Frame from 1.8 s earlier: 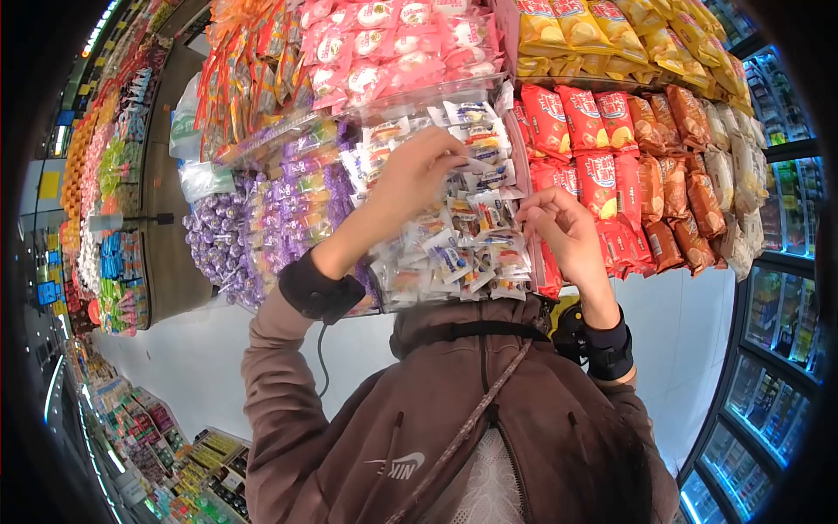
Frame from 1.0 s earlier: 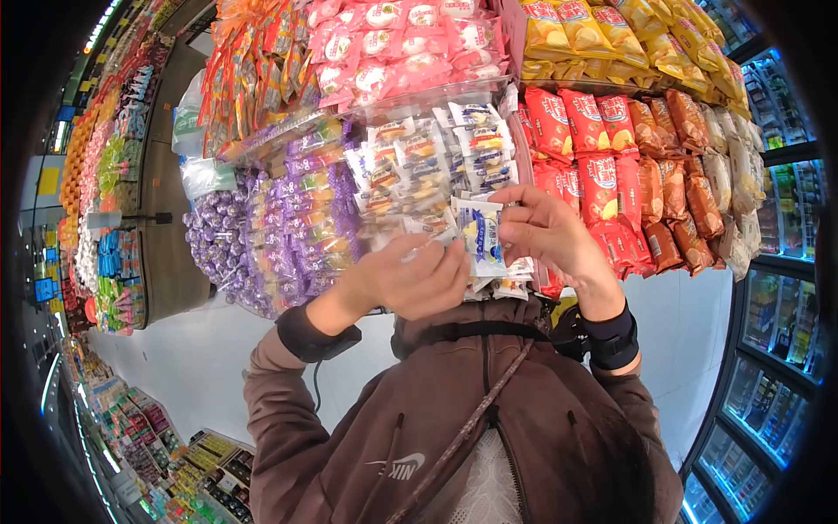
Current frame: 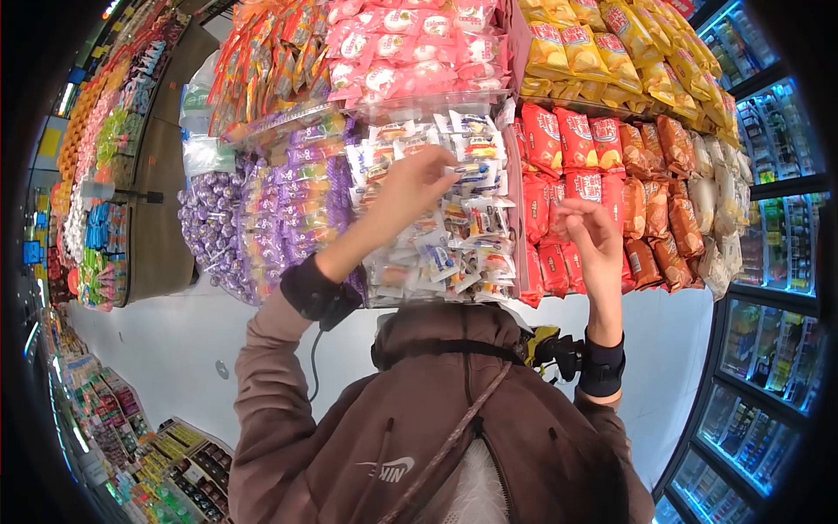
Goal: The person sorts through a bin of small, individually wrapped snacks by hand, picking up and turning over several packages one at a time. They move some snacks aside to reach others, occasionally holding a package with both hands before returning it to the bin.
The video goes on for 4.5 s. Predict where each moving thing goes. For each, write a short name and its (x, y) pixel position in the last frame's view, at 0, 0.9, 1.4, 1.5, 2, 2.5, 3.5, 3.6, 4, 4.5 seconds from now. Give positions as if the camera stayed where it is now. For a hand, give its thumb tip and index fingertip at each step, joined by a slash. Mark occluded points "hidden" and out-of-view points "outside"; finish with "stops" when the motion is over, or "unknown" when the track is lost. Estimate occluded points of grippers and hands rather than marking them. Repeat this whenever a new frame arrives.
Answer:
white and orange snack packet: hidden hidden (356, 220) (356, 222) (354, 223) (344, 238) (361, 249) (361, 250) (364, 219) (369, 231)
left hand: (454, 180)/(450, 167) (305, 239)/(300, 229) (278, 246)/(278, 234) (282, 247)/(283, 236) (296, 230)/(302, 220) (323, 235)/(330, 228) (336, 249)/(350, 246) (342, 257)/(353, 250) (349, 241)/(356, 231) (349, 233)/(350, 233)
right hand: (569, 218)/(563, 204) (467, 259)/(464, 251) (368, 219)/(362, 207) (369, 221)/(365, 211) (366, 216)/(370, 215) (364, 231)/(362, 222) (379, 245)/(380, 241) (376, 245)/(377, 241) (370, 229)/(371, 221) (379, 230)/(381, 218)

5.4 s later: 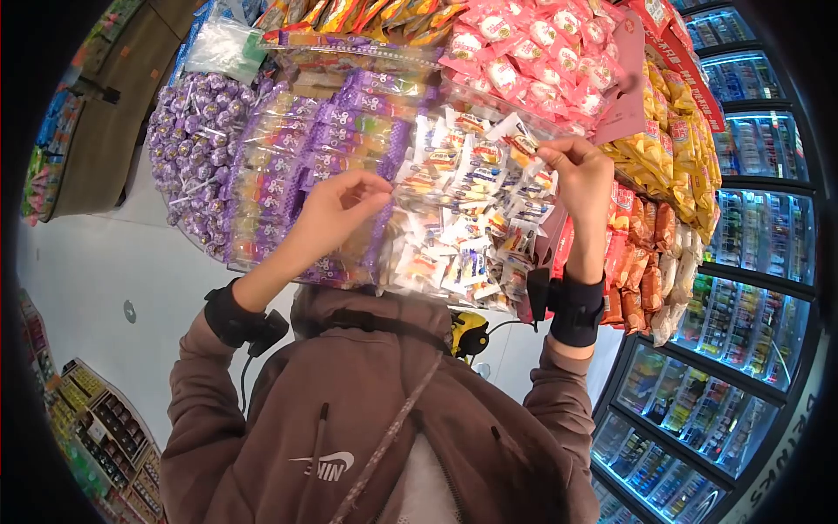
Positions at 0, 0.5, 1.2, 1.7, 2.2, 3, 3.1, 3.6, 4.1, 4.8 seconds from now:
white and orange snack packet: (519, 141) (494, 148) hidden hidden hidden hidden hidden hidden hidden hidden
white and blue snack packet: hidden hidden (412, 190) (437, 174) (426, 209) (429, 222) (429, 224) (439, 239) hidden hidden
left hand: (384, 200)/(386, 191) (353, 186)/(355, 182) (355, 187)/(359, 180) (371, 182)/(376, 171) (413, 209)/(414, 199) (396, 221)/(386, 225) (395, 229)/(388, 231) (410, 251)/(408, 241) (414, 226)/(414, 217) (414, 221)/(419, 212)
right hand: (540, 152)/(538, 149) (519, 143)/(518, 138) (429, 192)/(422, 188) (449, 177)/(458, 180) (439, 210)/(440, 207) (451, 233)/(460, 239) (449, 240)/(455, 236) (470, 251)/(471, 237) (448, 168)/(448, 160) (483, 155)/(481, 145)

